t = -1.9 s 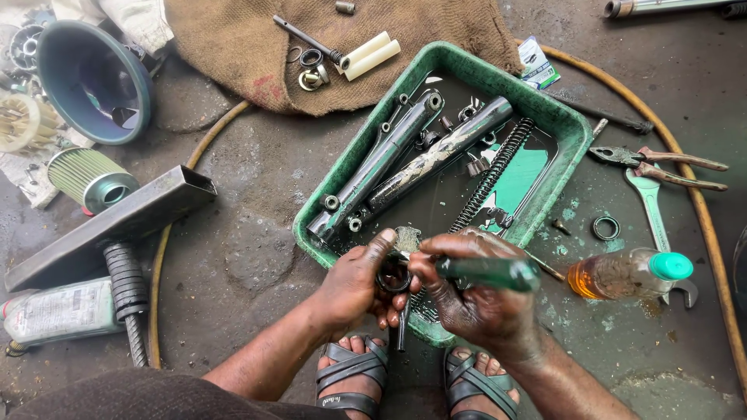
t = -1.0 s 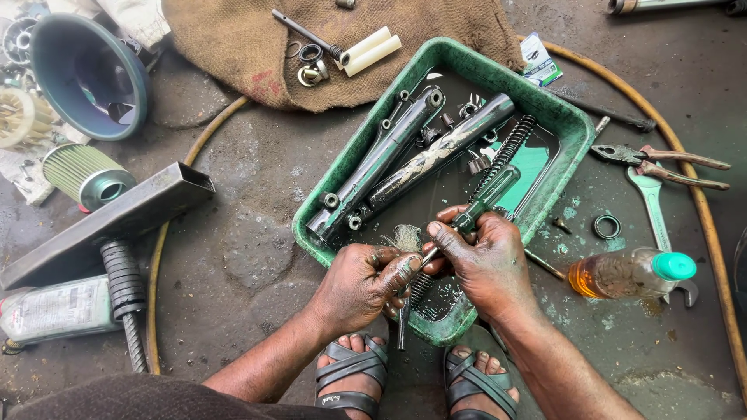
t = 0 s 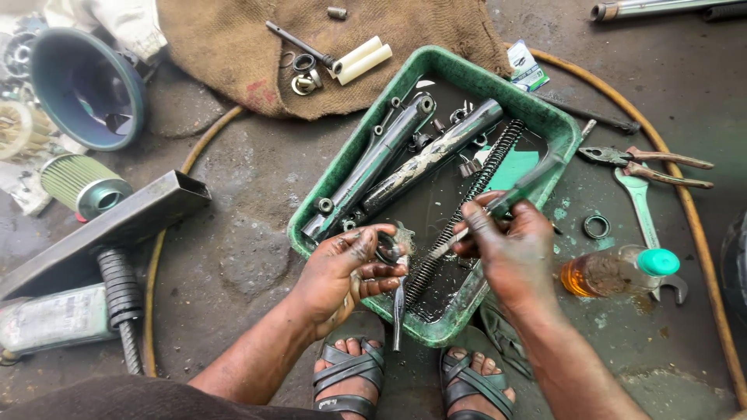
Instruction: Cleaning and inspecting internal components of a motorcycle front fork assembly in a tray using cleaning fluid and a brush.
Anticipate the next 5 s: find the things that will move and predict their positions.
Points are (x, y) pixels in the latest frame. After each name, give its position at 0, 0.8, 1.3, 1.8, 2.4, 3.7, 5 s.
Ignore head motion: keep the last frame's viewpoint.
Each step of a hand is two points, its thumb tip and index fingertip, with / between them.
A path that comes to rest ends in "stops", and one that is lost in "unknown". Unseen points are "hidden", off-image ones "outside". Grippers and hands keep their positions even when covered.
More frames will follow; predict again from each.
green-handled screwdriver: (495, 209) (411, 255) stops
small dark seal ring: (389, 249) (354, 245) (376, 246) (362, 240) (396, 220) (405, 225) hidden
metal-handled cleaning brush: (400, 287) (415, 265) (458, 229) (423, 273) stops
plastic bottle of amber fluid with teal cap: (616, 272) (616, 272) (616, 272) (616, 272) (679, 249) (557, 109) (595, 148)
left hand: (372, 234)/(391, 231) (365, 258)/(366, 230) (390, 269)/(399, 233) (377, 229)/(383, 233) (392, 223)/(401, 196) (396, 195)/(427, 213) (392, 247)/(411, 209)
right hand: (470, 209)/(471, 205) (419, 291)/(399, 279) (463, 236)/(458, 225) (542, 275)/(514, 240) (696, 268)/(694, 248) (525, 160)/(554, 112) (625, 134)/(595, 135)

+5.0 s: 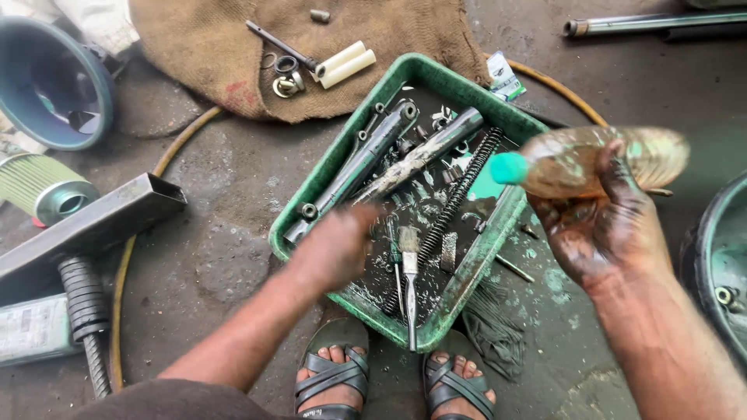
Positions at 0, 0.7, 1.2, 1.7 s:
small dark seal ring: hidden (405, 230) (396, 225) (386, 220)
plastic bottle of amber fluid with teal cap: (593, 162) (599, 153) (565, 167) (581, 157)
left hand: (380, 252)/(399, 212) (377, 200)/(417, 205) (389, 201)/(404, 216) (404, 213)/(398, 208)
right hand: (618, 146)/(585, 144) (533, 188)/(573, 132) (497, 207)/(523, 160) (534, 176)/(553, 160)

